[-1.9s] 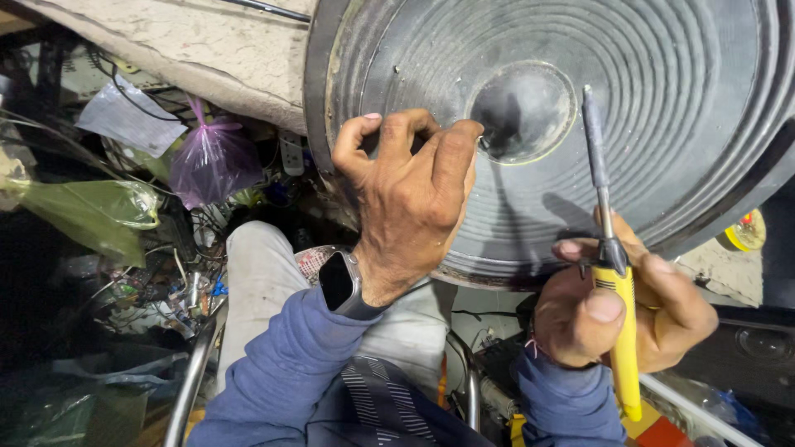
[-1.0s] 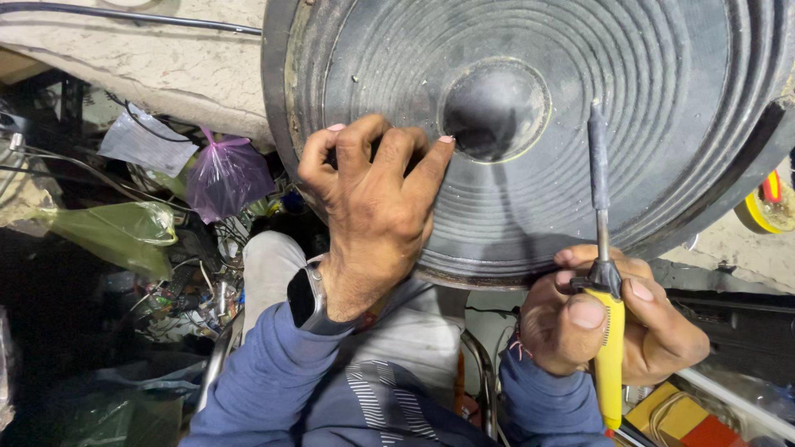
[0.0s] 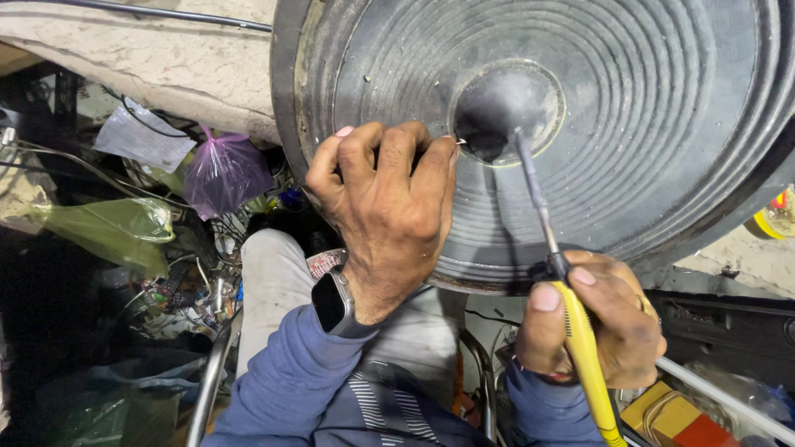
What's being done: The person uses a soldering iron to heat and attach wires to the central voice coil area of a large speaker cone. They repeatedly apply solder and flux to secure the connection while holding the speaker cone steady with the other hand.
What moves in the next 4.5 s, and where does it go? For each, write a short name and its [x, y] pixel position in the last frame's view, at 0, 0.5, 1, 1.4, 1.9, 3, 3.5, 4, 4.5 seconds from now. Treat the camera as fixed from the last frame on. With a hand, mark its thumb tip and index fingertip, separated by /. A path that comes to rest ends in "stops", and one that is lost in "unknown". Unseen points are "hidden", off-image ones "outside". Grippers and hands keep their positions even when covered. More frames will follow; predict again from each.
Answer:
yellow soldering iron: [564, 288] [517, 279] [515, 279] [514, 277] [511, 275] [507, 279] [510, 280] [520, 278] [530, 282]
left hand: [444, 158]/[446, 145] [432, 165]/[445, 143] [433, 169]/[447, 149] [434, 167]/[445, 148] [433, 163]/[442, 147] [437, 169]/[448, 150] [433, 193]/[444, 154] stops
right hand: [550, 282]/[590, 282] [511, 268]/[527, 265] [508, 266]/[531, 261] [507, 266]/[522, 260] [503, 263]/[522, 259] [493, 266]/[505, 262] [498, 266]/[514, 260] [513, 268]/[529, 259] [522, 279]/[544, 266]

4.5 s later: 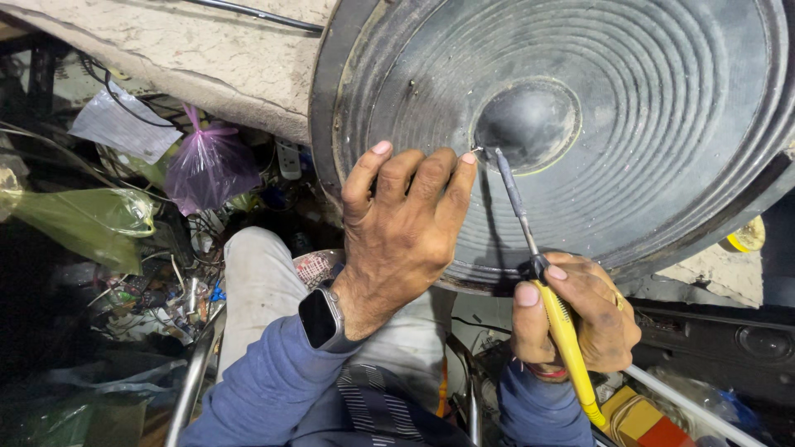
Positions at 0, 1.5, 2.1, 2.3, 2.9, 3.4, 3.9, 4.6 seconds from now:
large grey speaker: [527, 125] [536, 131] [539, 125] [537, 129] [544, 124] [551, 112] [540, 118] [547, 106]
yellow soldering iron: [543, 286] [665, 319] [666, 305] [659, 305] [683, 300] [750, 296] [745, 297] [751, 280]
left hand: [452, 190]/[466, 154] [454, 196]/[468, 167] [466, 181]/[474, 152] [463, 184]/[474, 151] [469, 190]/[475, 169] [478, 199]/[479, 188] [376, 164]/[355, 121] [373, 106]/[347, 45]
right hand: [535, 283]/[558, 271] [644, 372]/[700, 347] [633, 366]/[700, 350] [638, 364]/[708, 345] [650, 365]/[709, 336] [598, 345]/[687, 320] [621, 351]/[695, 317] [722, 324]/[748, 268]

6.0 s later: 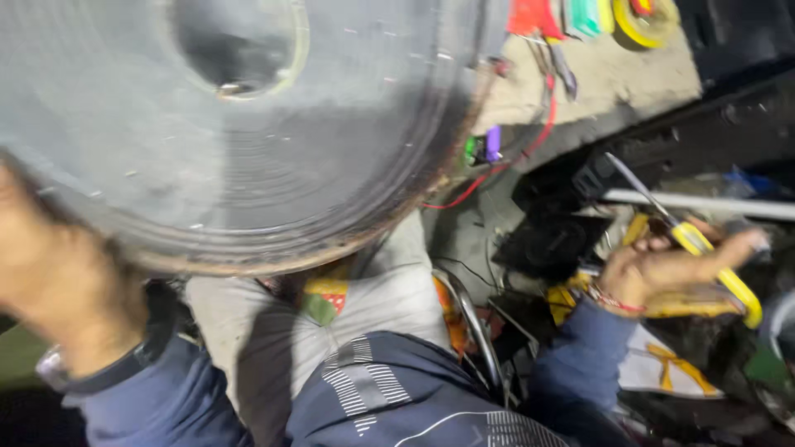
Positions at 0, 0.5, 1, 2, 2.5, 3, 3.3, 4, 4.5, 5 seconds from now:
large grey speaker: [234, 37] [267, 53] [240, 60] [221, 85] [228, 67] [202, 63] [201, 58] [211, 56] [220, 57] [237, 56]
yellow soldering iron: [686, 236] [654, 181] [586, 171] stops
small pink screwdriver: hidden hidden hidden [543, 94] [597, 51] [611, 17] [496, 152] [319, 171] [330, 172] [332, 176]
left hand: [51, 159]/[56, 123] [9, 181]/[10, 140] [35, 210]/[21, 165] [71, 262]/[82, 226] [108, 263]/[77, 226] [111, 258]/[74, 220] [145, 269]/[97, 234] [191, 283]/[117, 254] [195, 280]/[142, 244] [195, 280]/[119, 252]
right hand: [751, 249]/[706, 236] [700, 173]/[656, 178] [616, 198]/[573, 193] [545, 117]/[560, 107] [627, 46]/[622, 55] [590, 17]/[605, 23] [456, 153]/[493, 151] [286, 156]/[315, 153] [298, 160]/[326, 163] [299, 155]/[329, 164]

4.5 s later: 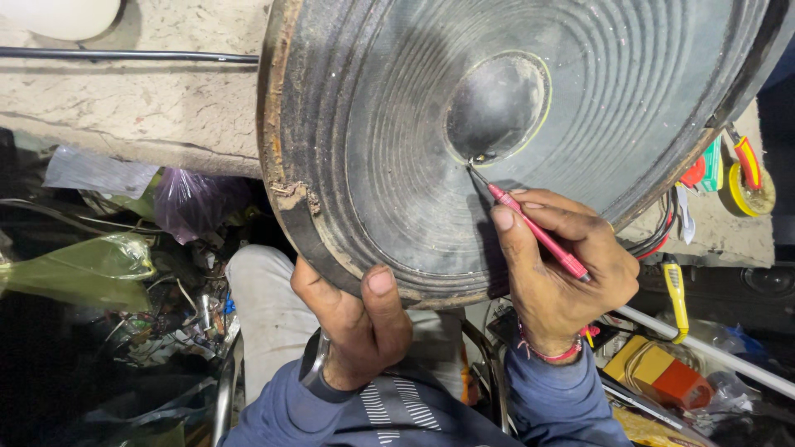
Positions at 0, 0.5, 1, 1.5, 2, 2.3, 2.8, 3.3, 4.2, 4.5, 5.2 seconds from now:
large grey speaker: [498, 108] [500, 108] [502, 113] [528, 116] [496, 99] [487, 105] [501, 120] [497, 116] [492, 119] stops
yellow soldering iron: [672, 273] [672, 273] [672, 273] [672, 273] [672, 273] [672, 273] [672, 273] [672, 273] [632, 267] [606, 249] [594, 253]
small pink screwdriver: [532, 225] [535, 230] [542, 231] [598, 266] [631, 311] [721, 242] hidden hidden hidden hidden hidden
left hand: [379, 276]/[351, 231] [373, 274]/[319, 229] [377, 272]/[305, 228] [461, 268]/[465, 228] [460, 234]/[457, 206] [468, 237]/[467, 204] [480, 255]/[478, 211] [483, 254]/[474, 204] [485, 255]/[470, 207] [485, 253]/[461, 187] [485, 248]/[453, 183]
right hand: [504, 205]/[530, 216] [509, 202]/[537, 219] [515, 204]/[541, 222] [587, 264]/[616, 256] [646, 350]/[656, 291] [750, 256]/[740, 237] [701, 253]/[704, 233] [701, 318]/[646, 308] [640, 299]/[670, 281] [609, 271]/[639, 257] [593, 276]/[622, 255]

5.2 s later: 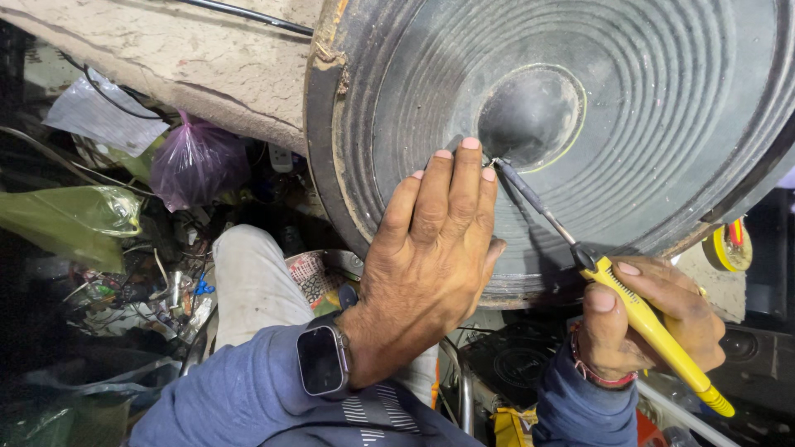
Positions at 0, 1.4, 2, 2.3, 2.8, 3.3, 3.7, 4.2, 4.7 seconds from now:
large grey speaker: [532, 117] [533, 116] [533, 120] [534, 119] [538, 114] [535, 118] [570, 122] [570, 106] [572, 107]
yellow soldering iron: [598, 271] [602, 269] [606, 275] [716, 335] [770, 272] [748, 361] [793, 265] [722, 202] [726, 218]
red solder wire spool: hidden hidden hidden hidden [686, 209] [717, 240] [567, 283] [557, 265] [545, 261]
left hand: [499, 242]/[483, 169] [500, 242]/[485, 169] [498, 245]/[481, 178] [504, 253]/[485, 204] [509, 270]/[513, 256] [510, 293]/[525, 293] [532, 326]/[601, 341] [518, 285]/[571, 251] [519, 280]/[562, 242]
right hand: [601, 286]/[628, 272] [607, 283]/[632, 270] [626, 299]/[647, 283] [769, 383]/[761, 338] [671, 253]/[776, 279] [720, 253]/[760, 246] [589, 303]/[768, 292] [540, 286]/[718, 233] [551, 264]/[741, 241]

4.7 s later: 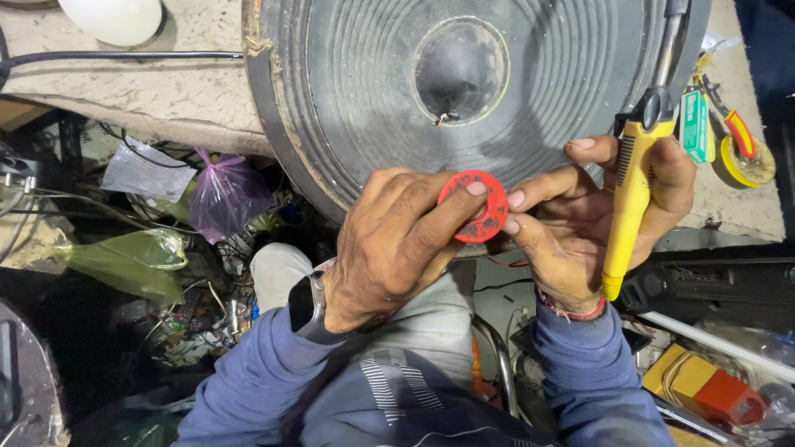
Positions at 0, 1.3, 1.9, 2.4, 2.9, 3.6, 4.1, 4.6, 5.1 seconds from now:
large grey speaker: [461, 71] [486, 81] [483, 72] [455, 74] [451, 81] [476, 79] [471, 85] [481, 89] [475, 96]
yellow soldering iron: [646, 130] [497, 160] [776, 199] [777, 178] [595, 161] [596, 182] [561, 223] [566, 242] [560, 239]
red solder wire spool: [472, 207] [391, 262] [436, 263] [456, 271] [459, 274] [419, 183] [438, 213] [460, 225] [458, 232]
left hand: [475, 236]/[478, 186] [462, 221]/[425, 209] [471, 223]/[459, 212] [468, 238]/[472, 212] [465, 246]/[466, 216] [447, 155]/[444, 117] [447, 184]/[447, 157] [454, 191]/[453, 167] [452, 197]/[449, 172]
right hand: [509, 217]/[671, 148] [450, 208]/[497, 171] [614, 198]/[771, 224] [692, 172]/[786, 159] [590, 208]/[631, 169] [598, 216]/[632, 196] [585, 241]/[608, 231] [585, 264]/[613, 254] [582, 250]/[598, 243]

